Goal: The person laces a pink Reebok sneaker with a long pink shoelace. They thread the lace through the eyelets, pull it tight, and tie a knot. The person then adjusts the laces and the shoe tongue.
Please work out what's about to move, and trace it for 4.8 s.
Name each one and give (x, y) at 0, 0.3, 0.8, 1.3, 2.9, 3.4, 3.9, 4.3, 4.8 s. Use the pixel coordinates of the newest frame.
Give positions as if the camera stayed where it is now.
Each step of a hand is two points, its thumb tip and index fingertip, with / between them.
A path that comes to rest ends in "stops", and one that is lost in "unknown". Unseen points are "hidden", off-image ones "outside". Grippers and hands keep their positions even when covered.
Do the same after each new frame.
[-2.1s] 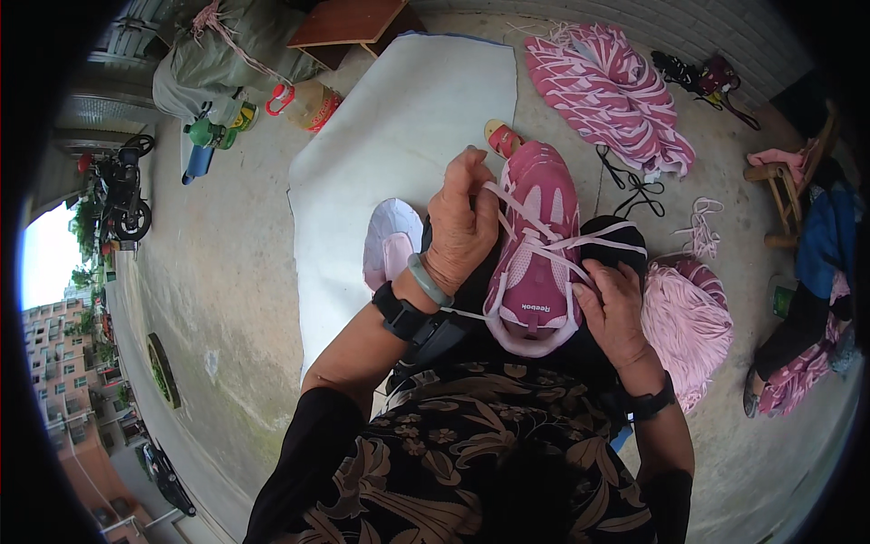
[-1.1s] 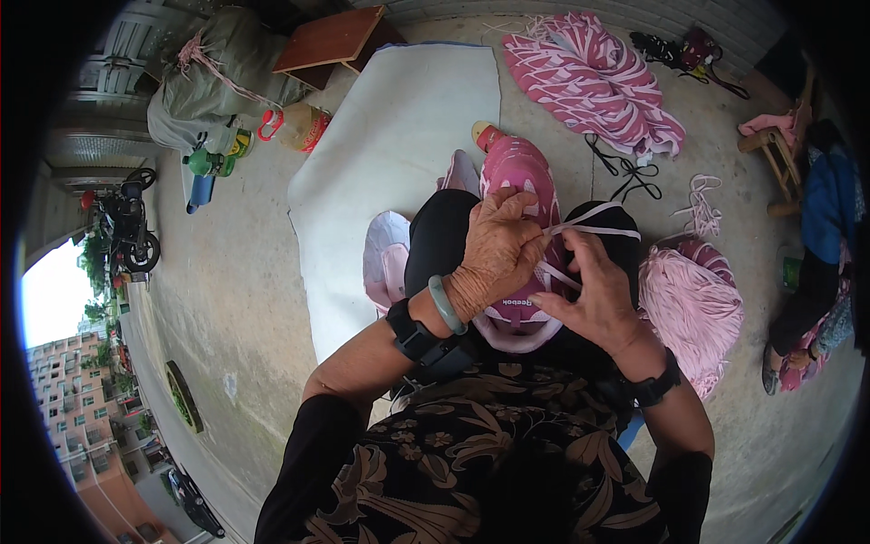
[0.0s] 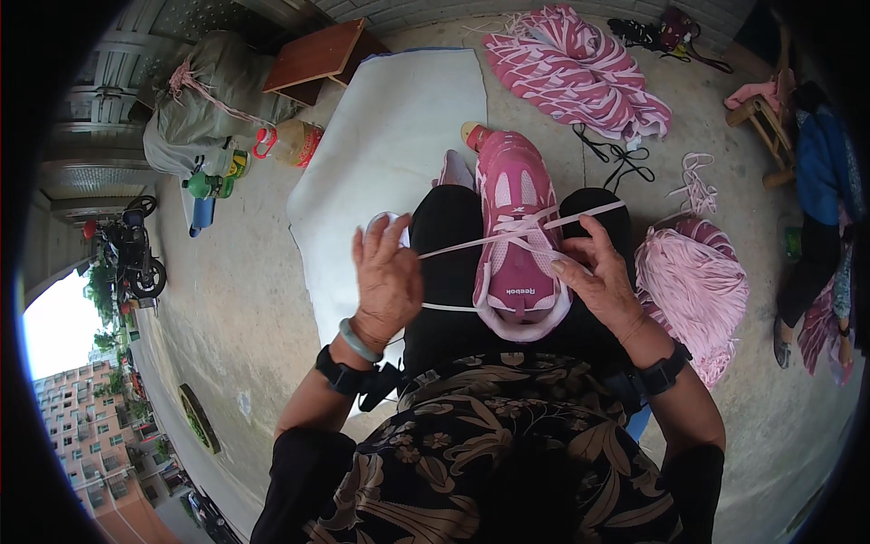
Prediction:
left hand: (411, 265)/(410, 265) (278, 337)/(276, 332) (487, 247)/(483, 233) (398, 363)/(396, 364) (298, 244)/(305, 280) (476, 201)/(486, 223) (459, 246)/(471, 258) (471, 242)/(479, 238) (489, 229)/(489, 214)
right hand: (555, 269)/(584, 216) (550, 238)/(571, 201) (593, 227)/(591, 224) (555, 236)/(553, 224) (759, 264)/(753, 275) (567, 214)/(560, 211) (568, 225)/(565, 219) (558, 232)/(565, 220) (551, 249)/(573, 244)

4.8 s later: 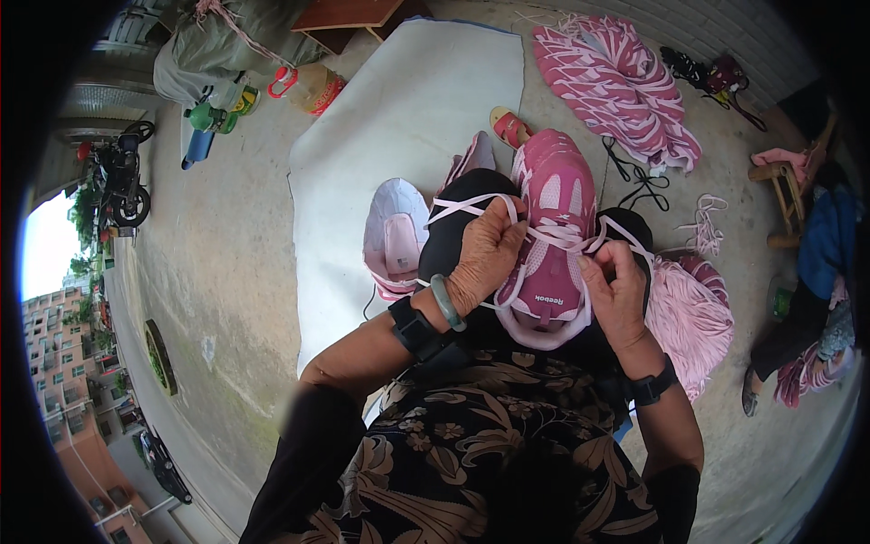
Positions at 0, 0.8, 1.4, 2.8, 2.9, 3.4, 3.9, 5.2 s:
long pink shoelace: (555, 237) (550, 234) (555, 238) (559, 241) (557, 240) (577, 253) (577, 249) (552, 243)
left hand: (521, 225)/(525, 210) (544, 274)/(535, 223) (531, 258)/(531, 229) (525, 220)/(521, 235) (536, 226)/(531, 237) (560, 255)/(564, 249) (561, 258)/(567, 243) (498, 253)/(498, 236)
right hand: (581, 261)/(604, 262) (559, 262)/(562, 253) (576, 275)/(580, 277) (653, 341)/(654, 343) (669, 364)/(670, 366) (627, 331)/(648, 296) (582, 273)/(584, 238) (587, 231)/(589, 234)

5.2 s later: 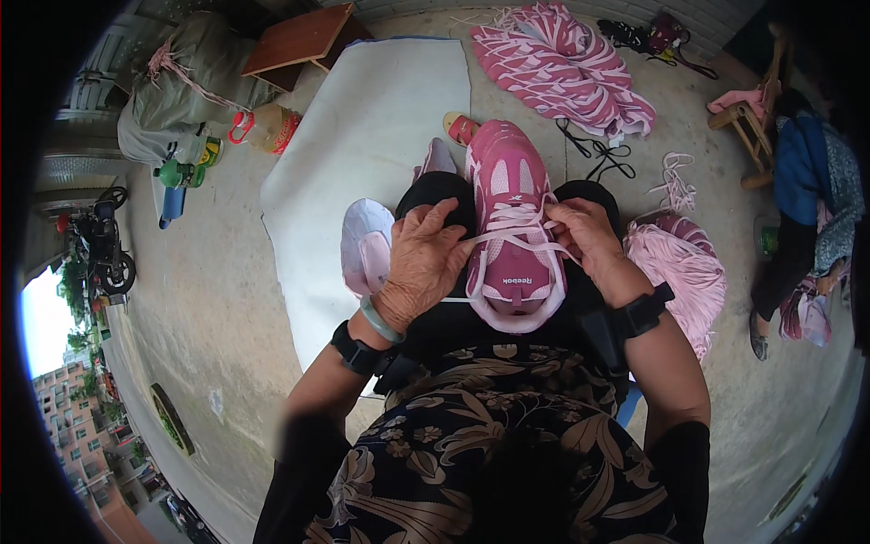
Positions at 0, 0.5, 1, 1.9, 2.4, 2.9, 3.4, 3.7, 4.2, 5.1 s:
left hand: (464, 247)/(461, 231) (423, 291)/(423, 299) (337, 286)/(337, 300) (226, 287)/(228, 300) (482, 197)/(485, 213) (459, 216)/(459, 211) (448, 232)/(450, 239) (470, 221)/(467, 222) (484, 224)/(481, 216) (493, 229)/(488, 213)
right hand: (548, 209)/(552, 212) (560, 227)/(559, 220) (592, 267)/(598, 265) (771, 247)/(764, 257) (561, 215)/(554, 213) (558, 227)/(560, 227) (557, 234)/(558, 230) (549, 234)/(551, 228) (552, 272)/(571, 234) (578, 262)/(580, 248)

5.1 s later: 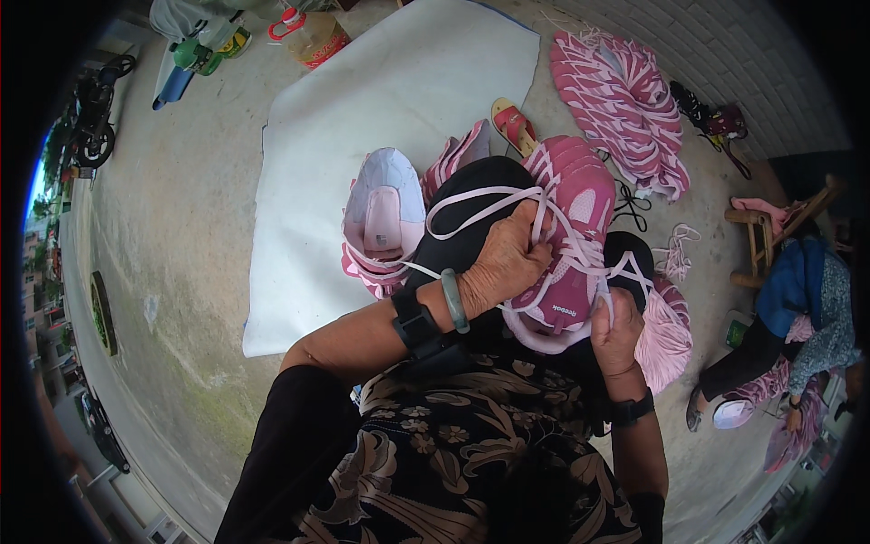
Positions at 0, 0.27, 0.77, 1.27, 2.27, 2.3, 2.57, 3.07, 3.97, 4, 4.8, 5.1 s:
long pink shoelace: (576, 246) (577, 249) (575, 247) (573, 247) (561, 239) (559, 239) (562, 232) (562, 250) (577, 255) (579, 257) (570, 252) (567, 250)
left hand: (541, 243)/(545, 225) (543, 237)/(545, 219) (539, 227)/(541, 212) (540, 235)/(543, 216) (539, 273)/(540, 243) (535, 272)/(537, 246) (541, 267)/(548, 244) (540, 257)/(531, 232) (542, 235)/(527, 248) (547, 225)/(533, 242) (531, 237)/(553, 232) (518, 232)/(540, 227)

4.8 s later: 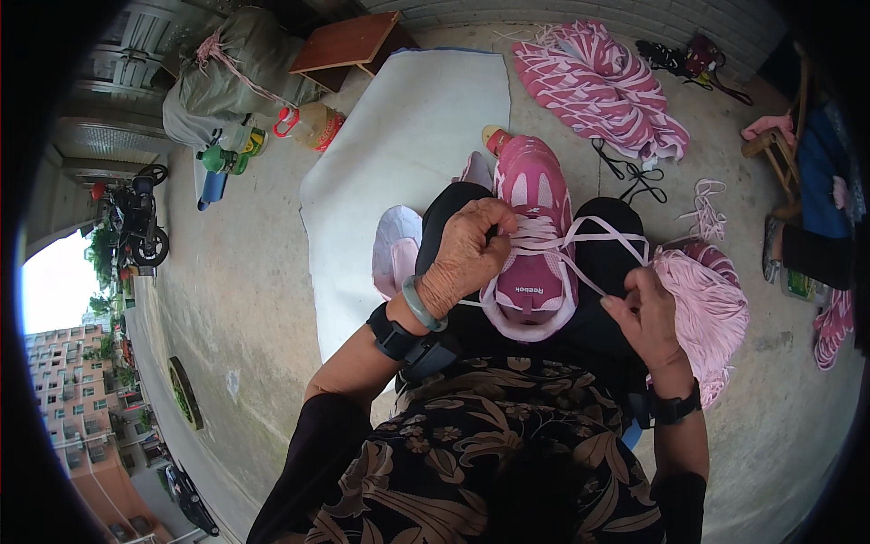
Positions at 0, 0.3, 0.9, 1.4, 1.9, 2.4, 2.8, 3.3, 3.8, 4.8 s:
long pink shoelace: (537, 239) (530, 238) (553, 242) (557, 241) (530, 245) (533, 245) (530, 246) (507, 239) (581, 243) (531, 245)
left hand: (496, 238)/(510, 226) (481, 237)/(497, 226) (537, 259)/(545, 248) (544, 256)/(547, 245) (297, 291)/(296, 287) (488, 264)/(489, 250) (400, 278)/(407, 279) (444, 240)/(447, 232) (590, 286)/(592, 285) outside
right hand: (608, 300)/(628, 282) (557, 285)/(573, 254) (559, 284)/(575, 241) (561, 277)/(564, 236) (571, 267)/(593, 231) (582, 251)/(579, 241) (587, 259)/(579, 242) (486, 210)/(479, 241) unknown

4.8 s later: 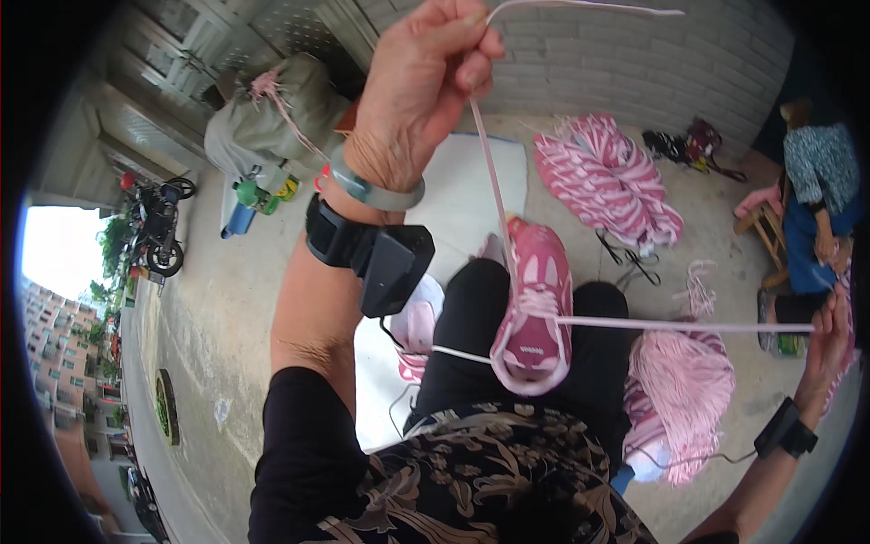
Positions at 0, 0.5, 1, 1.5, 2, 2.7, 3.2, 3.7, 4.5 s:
left hand: (483, 23)/(492, 24) (267, 98)/(265, 97) (294, 123)/(300, 122) (517, 322)/(523, 315) (515, 332)/(515, 328) (520, 331)/(528, 321) (533, 334)/(541, 320) (510, 306)/(521, 281) (525, 304)/(533, 286)

